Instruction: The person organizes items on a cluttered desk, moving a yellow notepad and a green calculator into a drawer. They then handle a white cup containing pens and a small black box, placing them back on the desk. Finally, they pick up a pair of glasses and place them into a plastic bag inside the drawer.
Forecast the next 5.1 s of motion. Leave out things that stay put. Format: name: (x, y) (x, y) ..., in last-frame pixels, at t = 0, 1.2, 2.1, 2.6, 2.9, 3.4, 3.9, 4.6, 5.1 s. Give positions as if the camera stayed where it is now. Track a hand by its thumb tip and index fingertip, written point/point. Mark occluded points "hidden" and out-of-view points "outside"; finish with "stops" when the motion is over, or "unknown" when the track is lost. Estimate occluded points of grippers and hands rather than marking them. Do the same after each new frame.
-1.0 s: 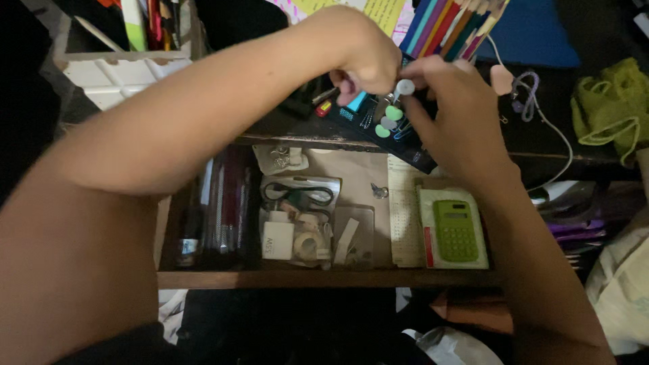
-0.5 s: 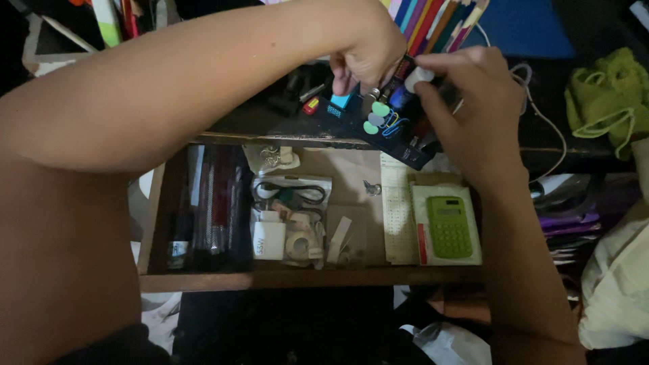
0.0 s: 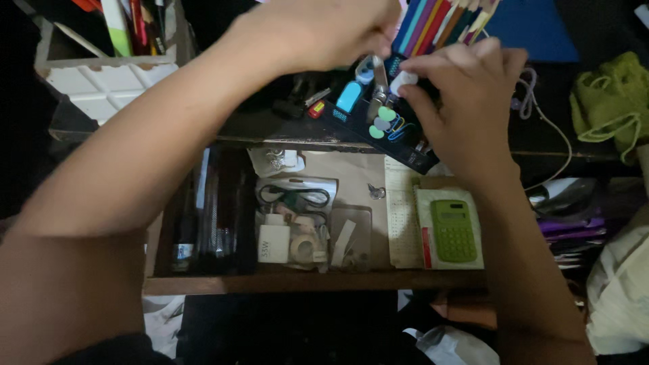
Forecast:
small blue bottle with white cap: (401, 87) hidden hidden hidden hidden hidden hidden hidden (409, 68)
left hand: (388, 54)/(379, 42) (455, 65)/(443, 56) (455, 145)/(465, 108) (472, 117)/(484, 86) (466, 113)/(472, 86) (459, 108)/(477, 81) (463, 114)/(472, 83) (457, 133)/(447, 119) (458, 128)/(440, 118)
right hand: (405, 92)/(410, 74) (450, 101)/(454, 81) (449, 152)/(458, 141) (465, 134)/(474, 114) (487, 115)/(490, 106) (455, 132)/(469, 114) (451, 136)/(461, 123) (472, 95)/(491, 69) (511, 58)/(520, 54)

